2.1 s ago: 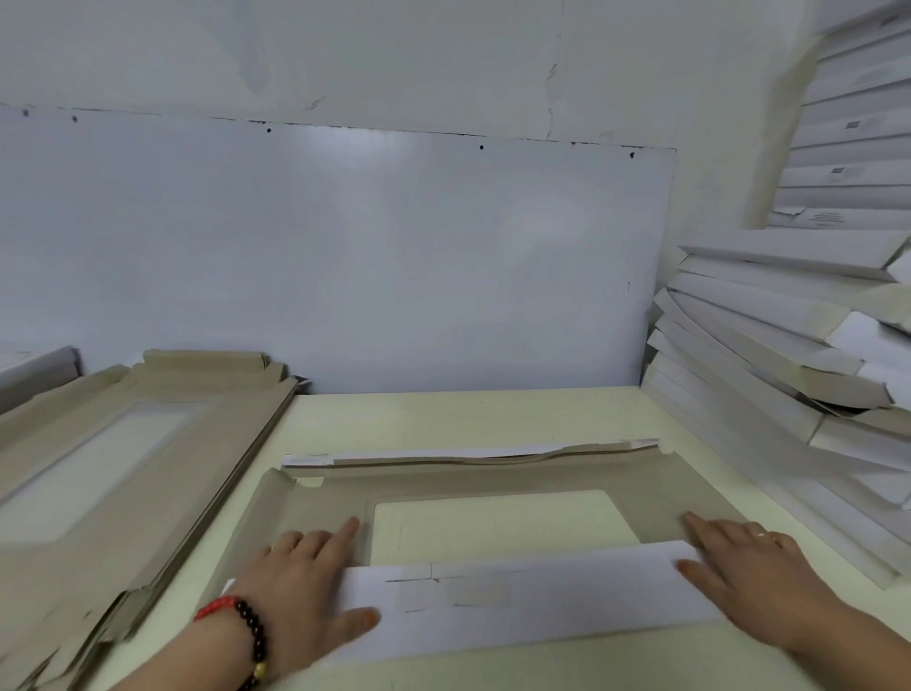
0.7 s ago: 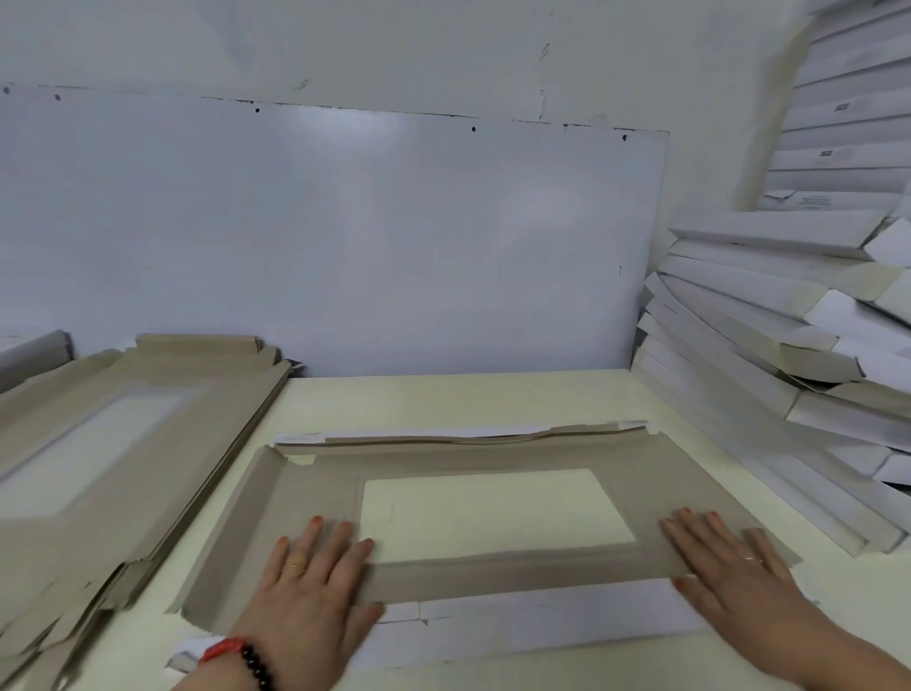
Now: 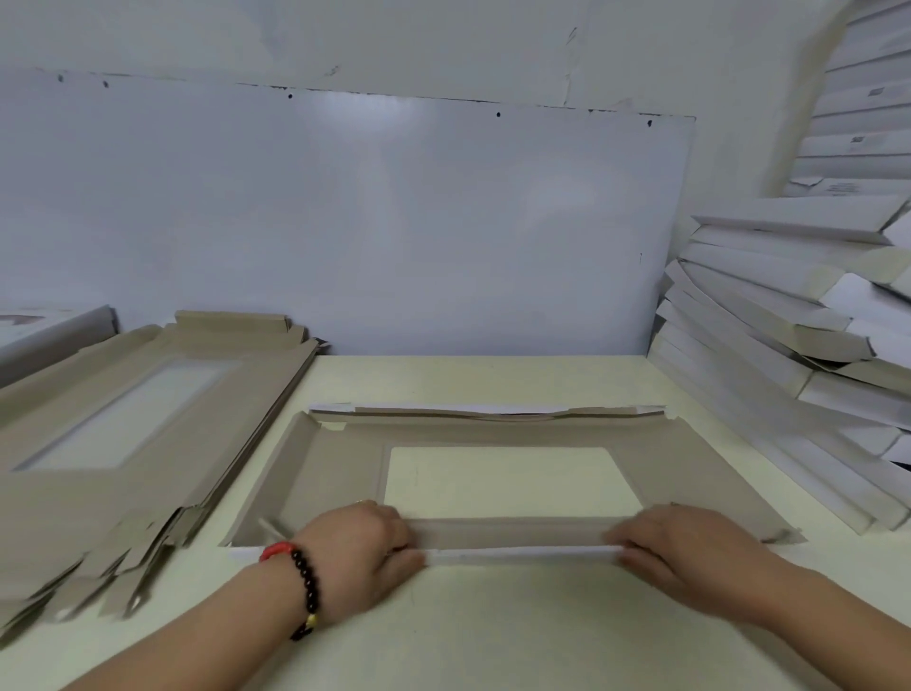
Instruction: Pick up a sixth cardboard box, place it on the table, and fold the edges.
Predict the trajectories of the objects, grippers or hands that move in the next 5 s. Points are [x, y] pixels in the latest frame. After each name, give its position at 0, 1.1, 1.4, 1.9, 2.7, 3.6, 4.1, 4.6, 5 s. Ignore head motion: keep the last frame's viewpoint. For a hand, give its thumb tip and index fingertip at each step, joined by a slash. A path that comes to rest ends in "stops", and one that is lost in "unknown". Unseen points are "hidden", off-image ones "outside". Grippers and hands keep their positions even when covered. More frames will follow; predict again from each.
windowed cardboard box blank: [505, 487] [509, 482] [515, 477] [534, 497] [511, 510] [522, 475] [520, 466] [522, 467] [524, 475]
left hand: [424, 542]/[409, 548] [343, 514]/[324, 517] [348, 494]/[307, 498] [470, 537]/[503, 537] [394, 447]/[444, 438] [454, 523]/[424, 505] [487, 540]/[474, 489] [483, 509]/[452, 463] [484, 543]/[463, 555]
right hand: [612, 544]/[597, 532] [667, 510]/[649, 474] [713, 538]/[716, 528] [636, 593]/[683, 563] outside/[571, 570] [583, 546]/[583, 504] [534, 526]/[532, 481] [587, 484]/[586, 495] [565, 548]/[563, 525]

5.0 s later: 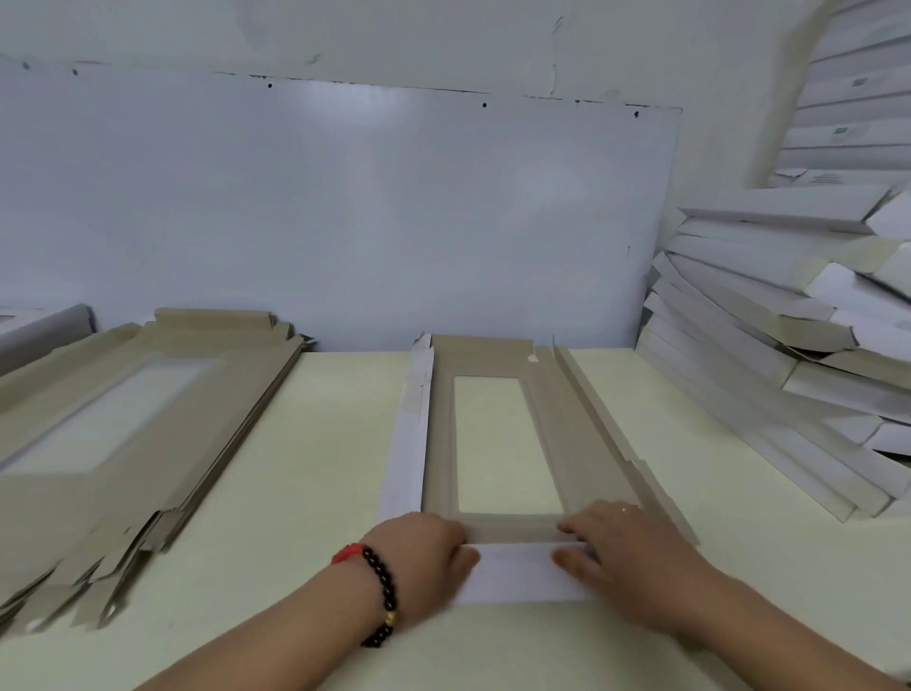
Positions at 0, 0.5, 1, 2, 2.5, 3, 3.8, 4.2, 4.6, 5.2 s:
windowed cardboard box blank: [512, 470] [511, 474] [513, 466] [510, 467] [479, 474] [458, 450] [537, 467] [499, 472] [490, 469] [490, 451]
left hand: [472, 539]/[451, 552] [456, 534]/[459, 480] [458, 595]/[434, 604] [434, 513]/[413, 465] [514, 443]/[486, 439] [491, 531]/[501, 508] [498, 550]/[557, 475] [388, 583]/[435, 564] [437, 557]/[486, 490] [439, 558]/[449, 522]
right hand: [554, 542]/[551, 520] [557, 543]/[544, 486] [603, 622]/[582, 587] [614, 505]/[618, 458] [508, 567]/[519, 588] [559, 546]/[527, 517] [647, 576]/[638, 551] [645, 525]/[602, 501] [658, 573]/[650, 560] [610, 564]/[637, 540]

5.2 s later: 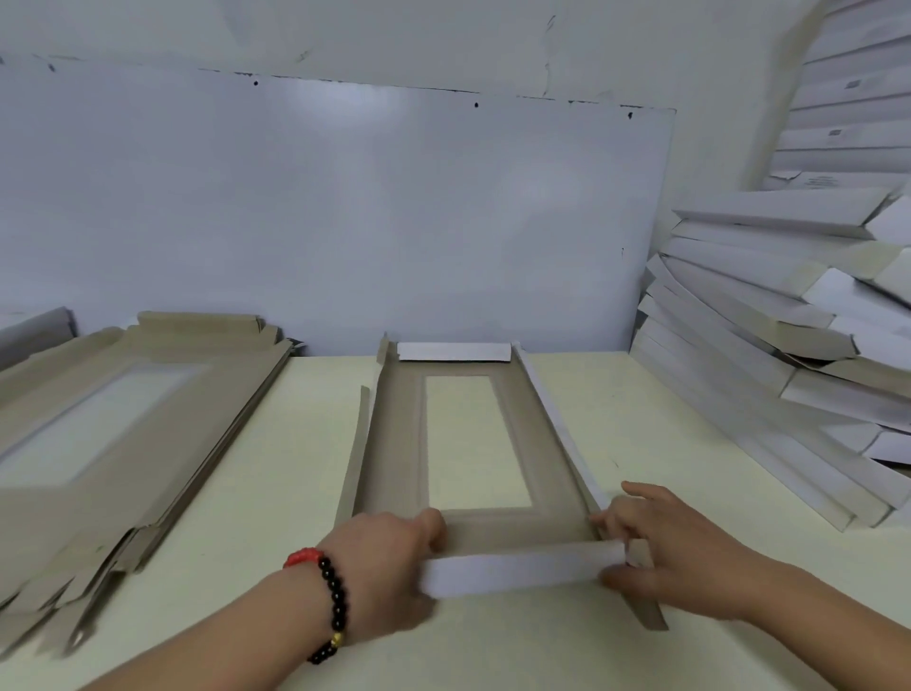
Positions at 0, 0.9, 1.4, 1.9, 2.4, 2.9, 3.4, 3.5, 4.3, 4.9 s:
left hand: [428, 577]/[438, 537] [452, 525]/[445, 477] [443, 492]/[418, 456] [461, 540]/[462, 534] [490, 579]/[480, 523] [476, 531]/[471, 488] [416, 527]/[414, 475] [413, 531]/[410, 483] outside/[460, 675] [358, 480]/[360, 506]
right hand: [605, 581]/[632, 556] [477, 540]/[473, 489] [548, 466]/[569, 440] [549, 532]/[525, 484] [513, 578]/[500, 504] [489, 506]/[481, 499] [554, 500]/[554, 462] [565, 503]/[554, 465] [569, 626]/[566, 636] [623, 468]/[619, 495]

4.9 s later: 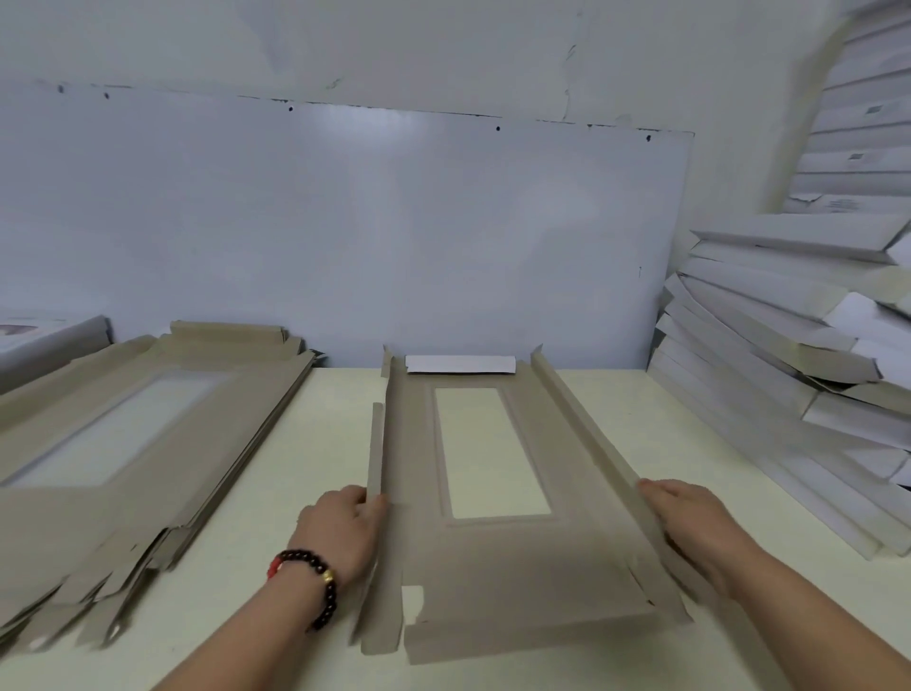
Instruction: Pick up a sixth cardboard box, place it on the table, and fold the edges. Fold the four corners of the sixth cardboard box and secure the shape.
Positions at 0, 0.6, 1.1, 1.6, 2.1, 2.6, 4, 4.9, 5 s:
left hand: [379, 489]/[380, 515] [383, 504]/[399, 488] [375, 556]/[410, 567] [414, 639]/[433, 600] [416, 623]/[428, 610] [411, 600]/[431, 623] [432, 574]/[424, 605] [440, 559]/[435, 571] [439, 562]/[436, 578]
right hand: [641, 485]/[637, 513] [603, 513]/[599, 509] [613, 518]/[601, 526] [665, 576]/[619, 582] [665, 606]/[652, 606] [656, 598]/[632, 600] [559, 601]/[595, 557] [612, 556]/[607, 568] [613, 556]/[605, 568]

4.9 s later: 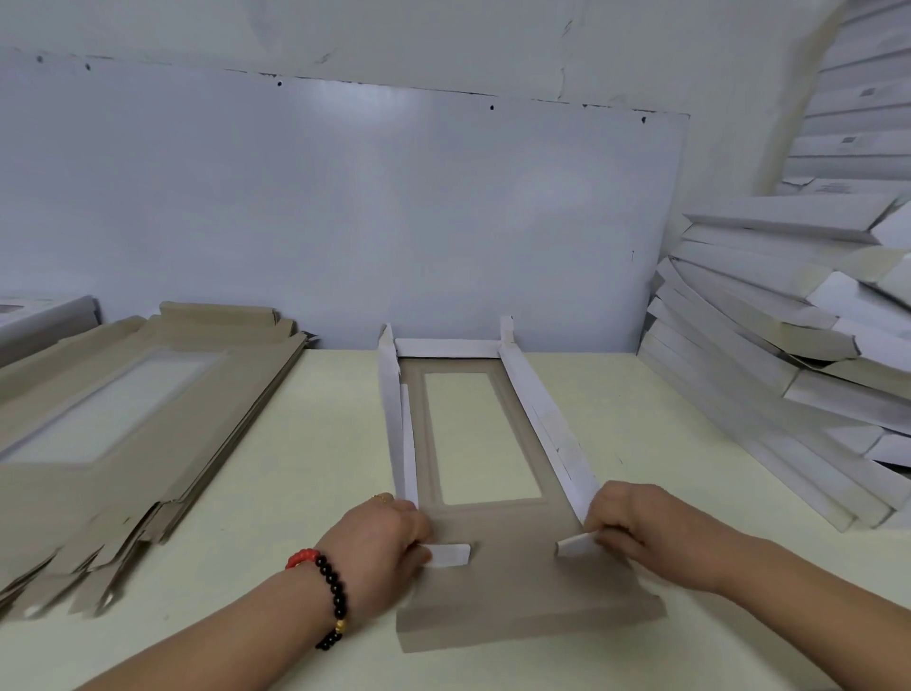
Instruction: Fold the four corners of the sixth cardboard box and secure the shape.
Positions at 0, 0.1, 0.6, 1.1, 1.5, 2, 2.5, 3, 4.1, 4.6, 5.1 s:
windowed cardboard box blank: [488, 470] [489, 468] [488, 468] [487, 449] [488, 448] [487, 448] [486, 448] [486, 447] [489, 439] [478, 426] [480, 437]
left hand: [429, 532]/[424, 544] [429, 535]/[426, 550] [392, 570]/[437, 532] [430, 589]/[445, 539] [430, 514]/[418, 456] [418, 519]/[423, 520] [445, 543]/[434, 531] [444, 504]/[441, 505] [404, 517]/[411, 542] [525, 497]/[512, 494] [485, 511]/[487, 508]
right hand: [596, 529]/[591, 541] [598, 529]/[590, 540] [652, 557]/[582, 532] [608, 539]/[608, 546] [591, 504]/[596, 476] [586, 494]/[577, 516] [577, 532]/[575, 524] [580, 512]/[581, 515] [585, 540]/[605, 552] [457, 535]/[458, 499] [488, 621]/[480, 595]

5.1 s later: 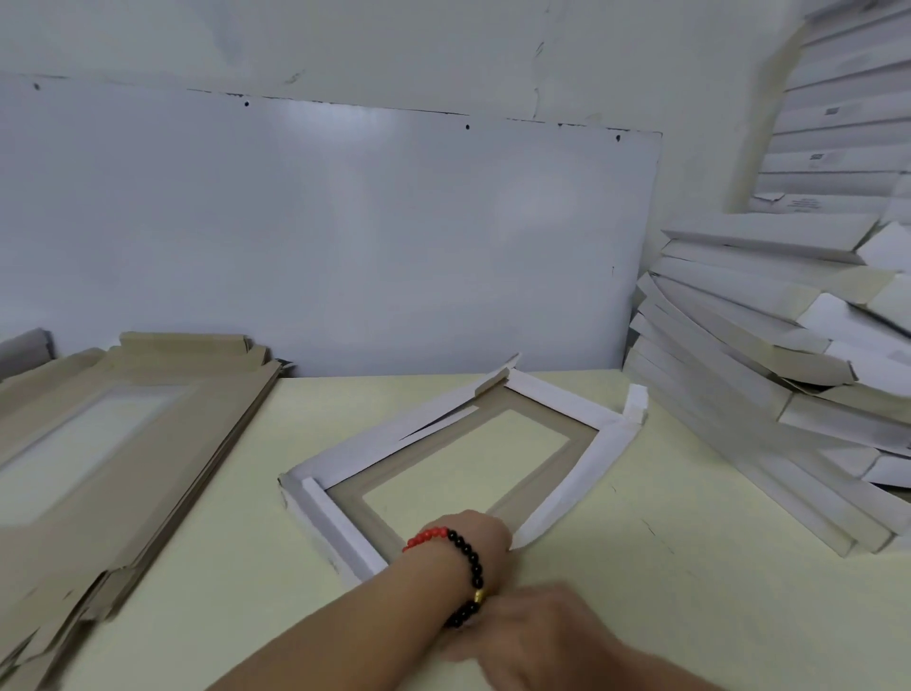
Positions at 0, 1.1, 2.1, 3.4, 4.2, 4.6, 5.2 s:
windowed cardboard box blank: [467, 473] [460, 485] [474, 501] [483, 514] stops
left hand: [476, 556]/[477, 551] [437, 619]/[459, 595] [413, 550]/[403, 563] [417, 582]/[404, 607] [460, 647]/[423, 580] [454, 620]/[424, 587] [438, 590]/[410, 617]
right hand: [483, 690]/[474, 661] [643, 508]/[598, 486] [589, 568]/[587, 567] [612, 635]/[542, 641] [652, 563]/[614, 582] [594, 556]/[603, 557] [625, 563]/[594, 557]

